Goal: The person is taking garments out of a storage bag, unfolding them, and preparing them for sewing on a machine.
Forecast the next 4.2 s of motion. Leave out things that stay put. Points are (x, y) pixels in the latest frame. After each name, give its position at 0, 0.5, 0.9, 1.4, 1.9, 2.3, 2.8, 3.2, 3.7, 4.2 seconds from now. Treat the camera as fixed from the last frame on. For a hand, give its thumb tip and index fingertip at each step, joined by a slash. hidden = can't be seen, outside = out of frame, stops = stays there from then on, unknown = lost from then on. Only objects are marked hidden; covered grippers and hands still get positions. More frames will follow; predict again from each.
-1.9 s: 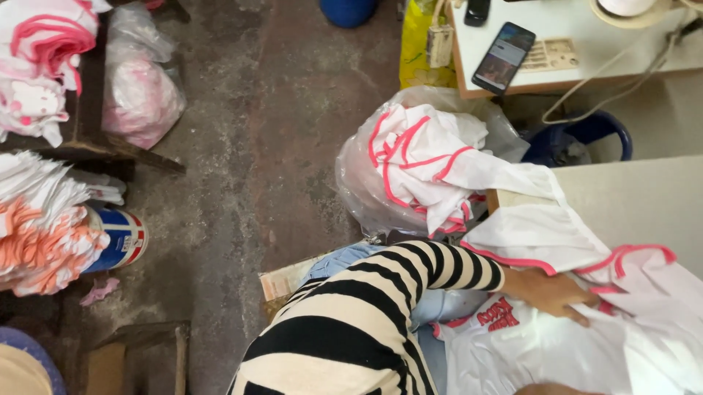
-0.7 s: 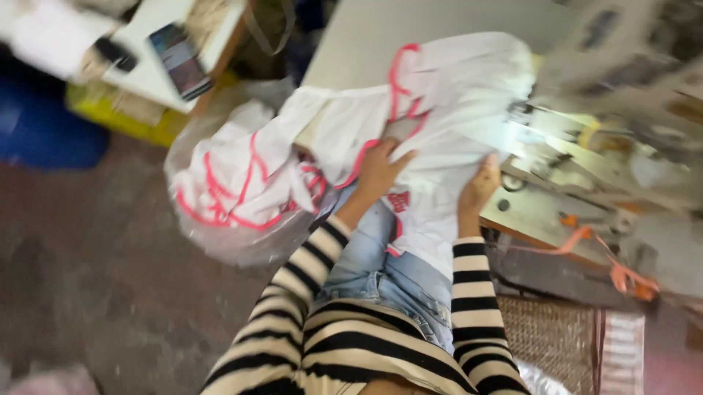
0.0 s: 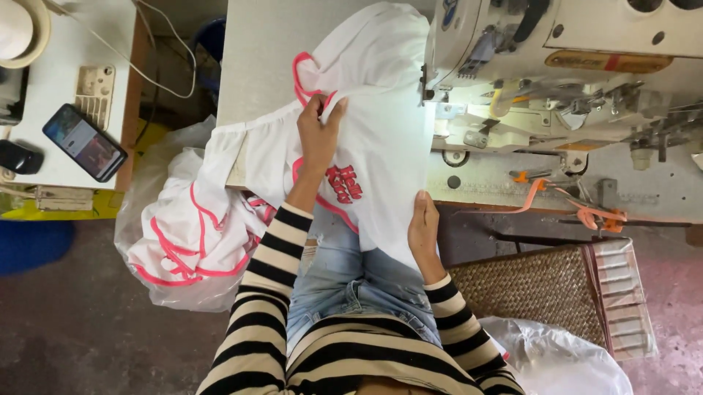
white garment with pink trim: (379, 165) (376, 133) (376, 127) (375, 135) (371, 96) (371, 72) stops
white garment with pink trim: hidden hidden hidden (490, 280) (490, 280) (440, 232) (442, 234) (538, 235) (391, 176) (394, 203)
left hand: (344, 102)/(334, 111) (352, 40)/(341, 60) (362, 94)/(325, 65) (320, 134)/(315, 140) (323, 69)/(318, 84) (330, 55)/(330, 72) (316, 69)/(320, 72) (321, 112)/(327, 117) (365, 125)/(362, 128) (384, 128)/(372, 134)
right hand: (421, 199)/(408, 200) (422, 183)/(420, 204) (425, 147)/(413, 161) (423, 218)/(410, 239) (422, 182)/(418, 200) (448, 206)/(439, 202) (467, 245)/(464, 245) (523, 277)/(535, 274) (436, 178)/(439, 170) (433, 229)/(420, 235)

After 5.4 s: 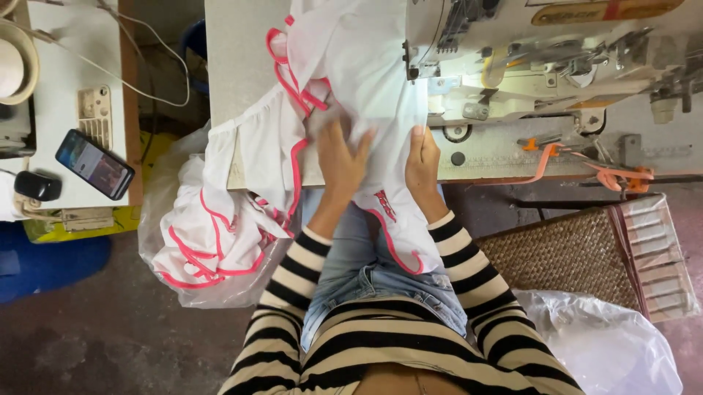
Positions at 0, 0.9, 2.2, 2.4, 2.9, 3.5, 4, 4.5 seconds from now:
white garment with pink trim: (384, 143) (371, 120) (363, 107) (360, 88) (362, 66) (347, 62) stops
white garment with pink trim: hidden hidden (485, 276) (485, 276) (475, 235) (531, 197) (388, 165) (393, 179)
left hand: (362, 119)/(333, 106) (317, 7)/(316, 30) (307, 83)/(301, 97) (305, 52)/(302, 71) (314, 25)/(294, 17) (322, 83)/(332, 91) (359, 120)/(357, 123) (369, 114)/(358, 112)
right hand: (419, 129)/(410, 144) (422, 157)/(422, 178) (421, 202)/(415, 220) (422, 183)/(416, 202) (439, 143)/(421, 145) (518, 255)/(529, 241) (434, 151)/(434, 146) (430, 200)/(422, 202)

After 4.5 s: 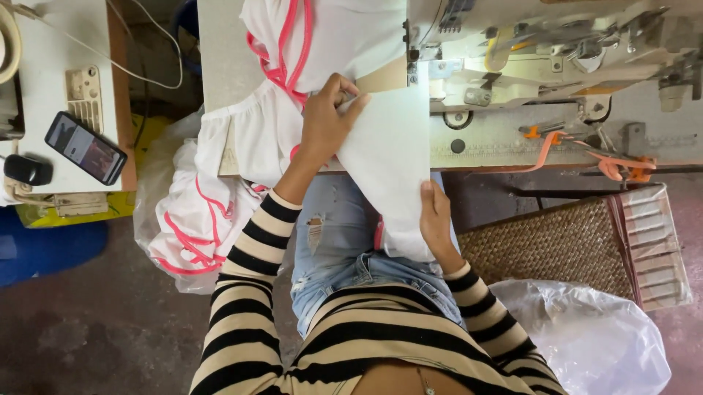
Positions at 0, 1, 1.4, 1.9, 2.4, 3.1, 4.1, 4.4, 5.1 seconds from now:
white garment with pink trim: (390, 165) (376, 126) (376, 135) (372, 117) (368, 102) (370, 96) (345, 45) (335, 34) (335, 34)
white garment with pink trim: hidden hidden hidden hidden hidden (494, 298) (494, 298) (490, 213) (396, 207)
right hand: (428, 187)/(420, 190) (419, 129)/(418, 151) (427, 128)/(414, 139) (424, 161)/(424, 182) (421, 113)/(415, 133) (426, 195)/(417, 218) (481, 209)/(473, 208) (514, 210)/(530, 226) (426, 284)/(409, 272)

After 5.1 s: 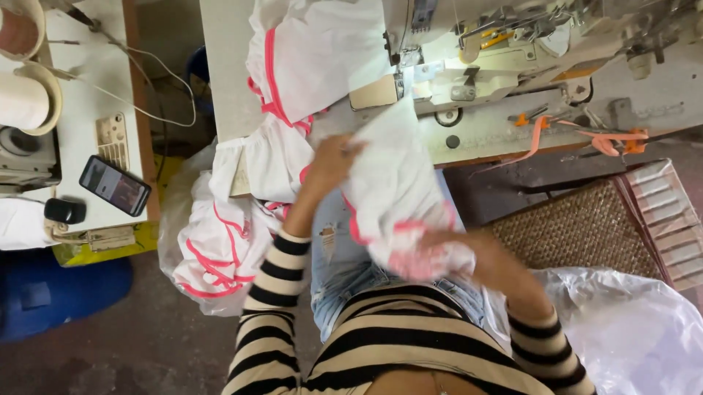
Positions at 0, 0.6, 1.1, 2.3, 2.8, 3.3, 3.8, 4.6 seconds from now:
white garment with pink trim: (395, 192) (382, 165) (394, 157) (371, 140) (367, 125) (361, 111) (371, 141) (360, 103)
left hand: (375, 146)/(374, 153) (343, 118)/(335, 110) (371, 122)/(355, 124) (348, 56)/(330, 72) (340, 25)/(322, 39) outside (315, 131)/(315, 141) (286, 25)/(286, 37)
right hand: (434, 264)/(418, 257) (437, 207)/(442, 193) (432, 129)/(429, 136) (421, 161)/(424, 182) (416, 157)/(419, 177) (417, 161)/(406, 165) (419, 132)/(413, 149) (413, 133)/(415, 154)

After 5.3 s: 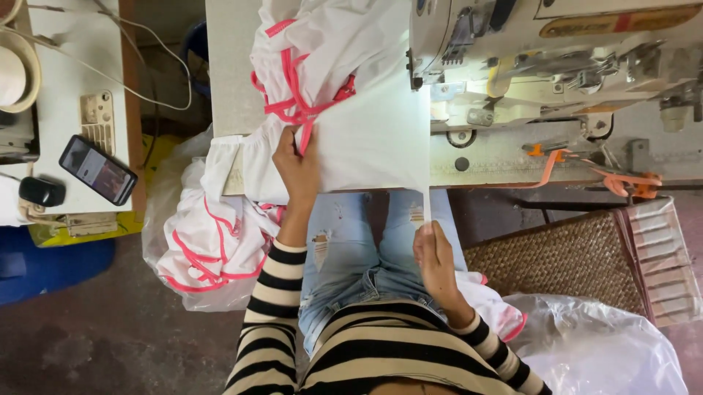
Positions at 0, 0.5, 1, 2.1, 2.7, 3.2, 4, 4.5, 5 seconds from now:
white garment with pink trim: (368, 132) (360, 87) (348, 75) (345, 61) hidden hidden hidden hidden hidden
white garment with pink trim: (489, 307) (489, 307) (448, 210) (399, 189) (390, 162) (379, 145) (384, 161) (377, 129) (380, 135)
left hand: (314, 128)/(309, 129) (308, 62)/(299, 55) (300, 59)/(251, 42) (360, 102)/(358, 103) (367, 75)/(347, 84) (358, 30)/(337, 26) (319, 81)/(319, 97) (312, 20)/(312, 45) (339, 166)/(333, 162)
right hand: (431, 220)/(419, 250) (425, 167)/(422, 187) (468, 230)/(472, 227) (447, 208)/(433, 212) (425, 182)/(427, 201) (421, 135)/(416, 153) (426, 198)/(416, 213) (426, 164)/(423, 184) (428, 144)/(416, 153)

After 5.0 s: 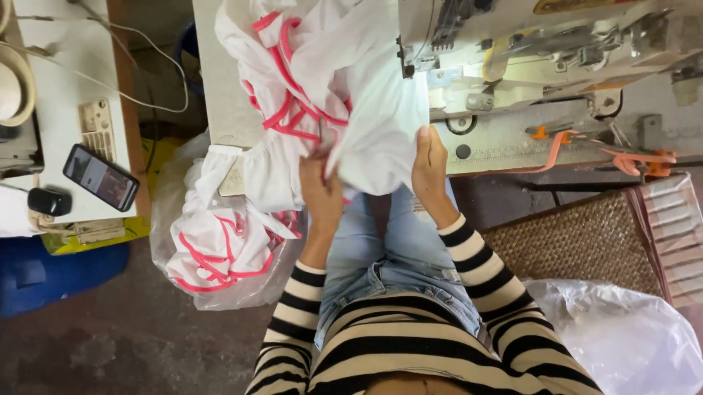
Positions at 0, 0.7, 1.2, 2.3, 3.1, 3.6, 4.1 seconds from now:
white garment with pink trim: (373, 126) (358, 97) (343, 55) (330, 63) (330, 63) hidden hidden
white garment with pink trim: hidden (480, 257) (480, 257) (380, 171) (390, 168) (379, 142) (371, 137)
left hand: (335, 160)/(329, 156) (292, 65)/(287, 81) outside (358, 150)/(354, 149) (364, 104)/(349, 106) (361, 29)/(341, 35) unknown
right hand: (425, 132)/(414, 142) (427, 183)/(424, 201) (436, 122)/(418, 127) (417, 176)/(421, 159) (432, 191)/(425, 201) (421, 167)/(421, 186) (417, 132)/(407, 134)

